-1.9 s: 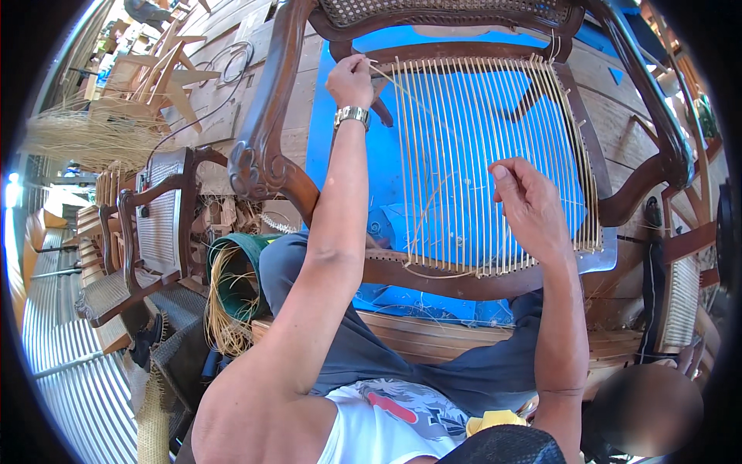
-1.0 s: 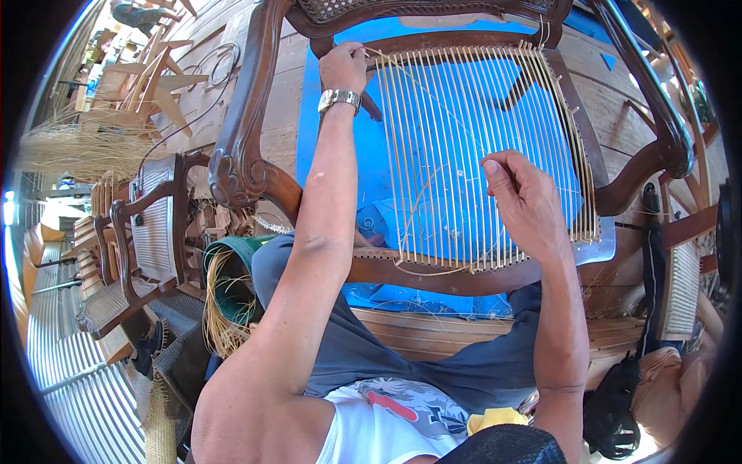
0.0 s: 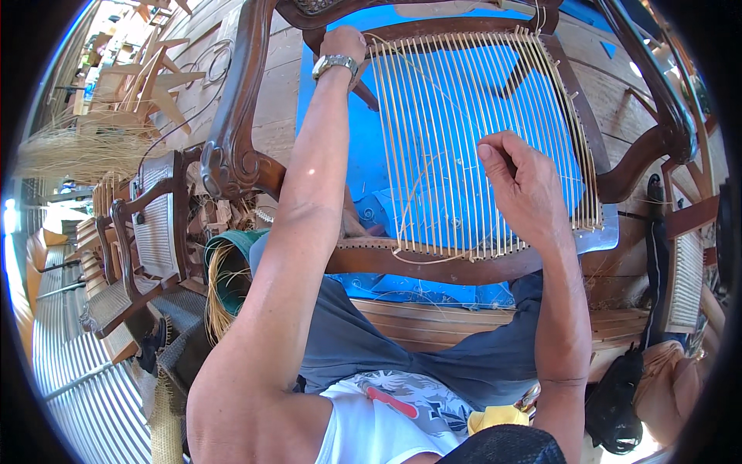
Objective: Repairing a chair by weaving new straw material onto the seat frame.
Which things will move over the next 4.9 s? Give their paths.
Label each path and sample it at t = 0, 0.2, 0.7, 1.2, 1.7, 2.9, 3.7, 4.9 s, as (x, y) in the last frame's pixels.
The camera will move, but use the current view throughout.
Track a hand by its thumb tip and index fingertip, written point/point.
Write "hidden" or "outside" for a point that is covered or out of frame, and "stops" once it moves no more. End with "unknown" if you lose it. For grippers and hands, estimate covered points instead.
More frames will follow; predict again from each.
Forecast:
long straw strand: (438, 95) (434, 95) (436, 99) (435, 99) (424, 97) (426, 115) (423, 110) (423, 125)
right hand: (484, 149)/(486, 147) (481, 150)/(483, 148) (478, 151)/(482, 149) (473, 152)/(479, 151) (467, 154)/(474, 151) (467, 159)/(474, 159) (457, 166)/(466, 163) (452, 169)/(462, 166)

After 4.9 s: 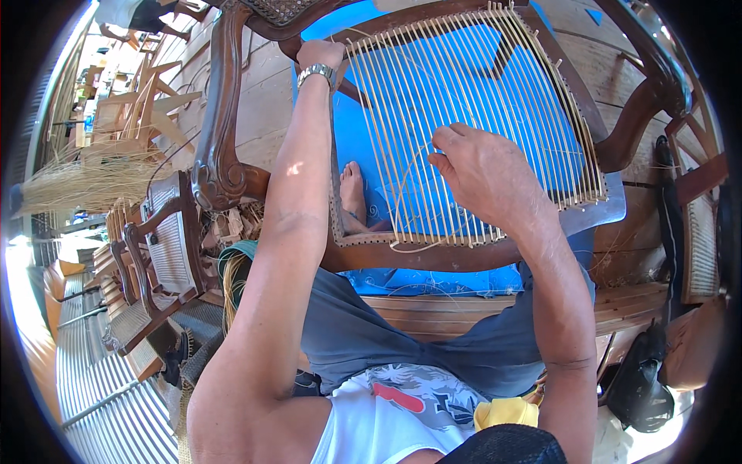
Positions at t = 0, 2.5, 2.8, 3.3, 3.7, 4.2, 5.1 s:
long straw strand: (412, 116) (401, 160) (373, 129) (392, 144) (397, 168) (409, 180) (407, 177)
left hand: (337, 45)/(330, 50) (403, 189)/(398, 192) (367, 108)/(369, 110) (370, 81)/(377, 92) (398, 171)/(404, 175) (412, 220)/(415, 213) (404, 189)/(395, 167)
right hand: (440, 155)/(451, 151) (448, 140)/(457, 133) (424, 134)/(434, 130) (422, 128)/(431, 127) (450, 148)/(458, 145) (430, 156)/(441, 152) (426, 167)/(436, 162)

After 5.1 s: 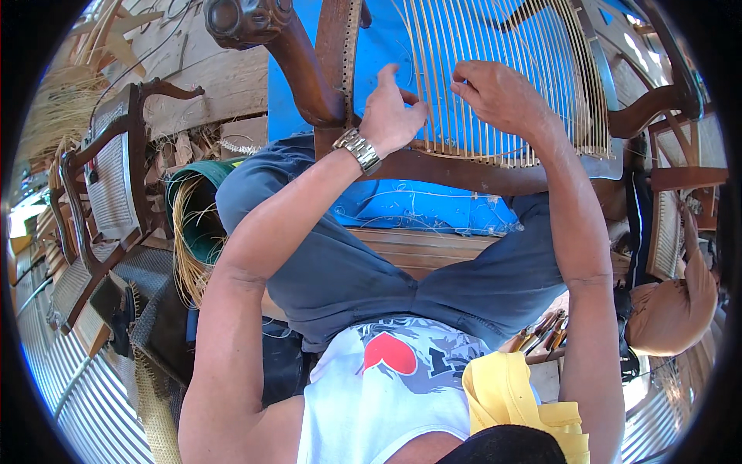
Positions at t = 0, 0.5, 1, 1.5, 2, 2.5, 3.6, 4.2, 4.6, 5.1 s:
long straw strand: (422, 93) (418, 85) (426, 93) (431, 100) (436, 111) (436, 79) (460, 120) (444, 176) (440, 177) (489, 171)
left hand: (418, 104)/(407, 81) (428, 103)/(425, 91) (432, 112)/(427, 102) (435, 107)/(433, 100) (437, 109)/(430, 94) (439, 127)/(437, 117) (427, 147)/(421, 137) (430, 145)/(421, 136) (434, 145)/(422, 126) (419, 175)/(426, 120)
right hand: (456, 83)/(462, 83) (446, 85)/(451, 81) (450, 85)/(453, 81) (441, 86)/(446, 80) (442, 97)/(447, 94) (448, 93)/(451, 89) (477, 147)/(499, 154) (449, 206)/(455, 214) (444, 214)/(452, 213) (613, 229)/(627, 222)

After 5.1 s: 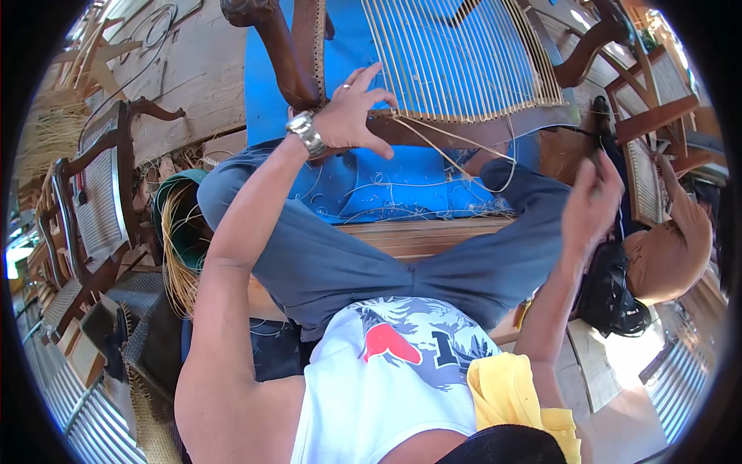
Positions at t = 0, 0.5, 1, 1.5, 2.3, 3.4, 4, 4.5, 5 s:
long straw strand: (454, 137) (412, 122) (406, 123) (430, 131) (432, 132) (432, 132) (432, 132) (442, 136) (464, 125)
yellow-handled pruning shears: hidden hidden hidden hidden (560, 293) (575, 300) (414, 179) (408, 169) (411, 165)
left hand: (391, 150)/(391, 103) (395, 145)/(399, 110) (393, 141)/(400, 109) (387, 138)/(391, 88) (392, 65)/(398, 56) (360, 173)/(396, 78) (448, 101)/(454, 91) (442, 116)/(443, 111) (441, 108)/(433, 107)
right hand: (580, 160)/(593, 153) (414, 122)/(423, 117) (415, 121)/(410, 117) (439, 130)/(440, 120) (557, 307)/(559, 308) (580, 302)/(579, 279) (420, 175)/(393, 174) (415, 164)/(386, 162) (415, 156)/(390, 156)

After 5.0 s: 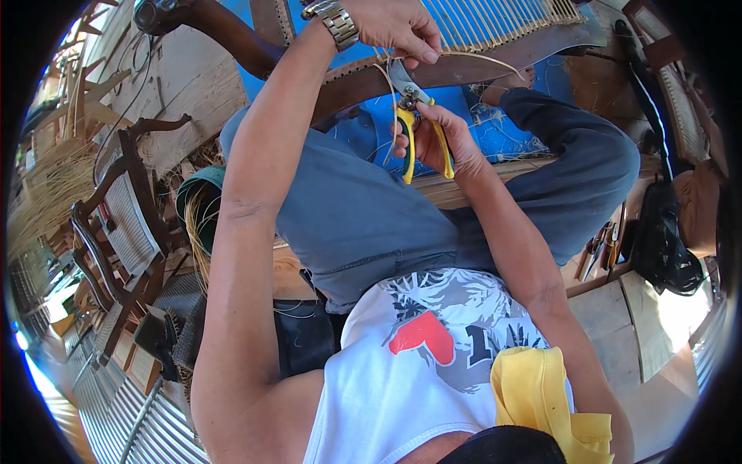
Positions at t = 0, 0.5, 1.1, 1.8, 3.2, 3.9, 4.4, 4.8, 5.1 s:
long straw strand: (466, 55) (491, 31) (391, 167) hidden hidden hidden hidden hidden hidden
yellow-handled pruning shears: (416, 111) (431, 118) (583, 221) hidden hidden (612, 247) stops
blue sponge: hidden hidden hidden hidden (223, 198) hidden hidden (160, 208) (344, 29)
left hand: (437, 42)/(430, 43) (463, 7)/(454, 18) (384, 153)/(381, 145) (205, 125)/(202, 111) (211, 191)/(215, 189) (210, 206)/(214, 210) (206, 213)/(213, 224) (136, 215)/(143, 202) (342, 29)/outside
right hand: (422, 101)/(395, 107) (438, 111)/(412, 118) (567, 228)/(588, 219) (526, 114)/(526, 108) (584, 120)/(585, 119) (585, 154)/(585, 152) (584, 154)/(584, 151) (496, 114)/(495, 83) (378, 40)/(360, 3)

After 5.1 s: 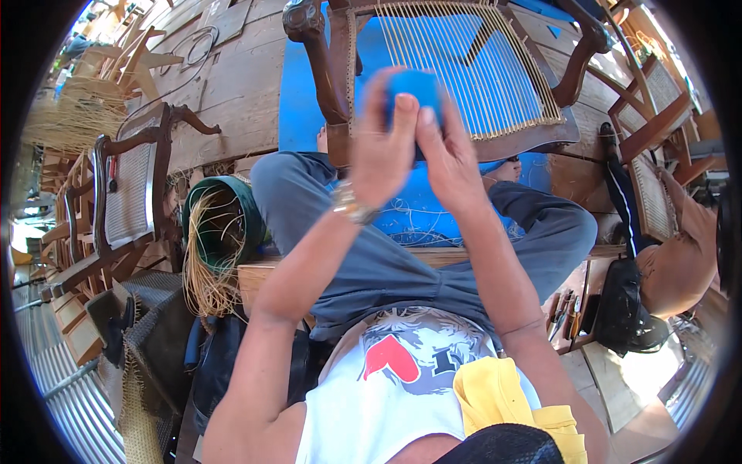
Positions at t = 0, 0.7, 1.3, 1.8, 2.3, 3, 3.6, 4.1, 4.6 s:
short straw strand: (432, 145) (432, 145) (441, 145) (442, 149) (421, 154) (414, 142) (415, 143) (418, 138) (416, 133)
blue sponge: (413, 97) (431, 107) (434, 120) (524, 105) stops
left hand: (412, 97)/(402, 74) (395, 98)/(388, 94) (405, 117)/(405, 107) (421, 117)/(416, 108) (420, 120)/(415, 114) (405, 133)/(411, 131) (412, 155)/(415, 135) (407, 125)/(408, 109) (425, 116)/(418, 118)
right hand: (427, 112)/(418, 84) (444, 112)/(443, 102) (462, 123)/(449, 113) (536, 115)/(538, 97) (425, 133)/(427, 133) (426, 142)/(427, 138) (425, 143)/(431, 131) (430, 127)/(434, 128) (425, 131)/(429, 134)

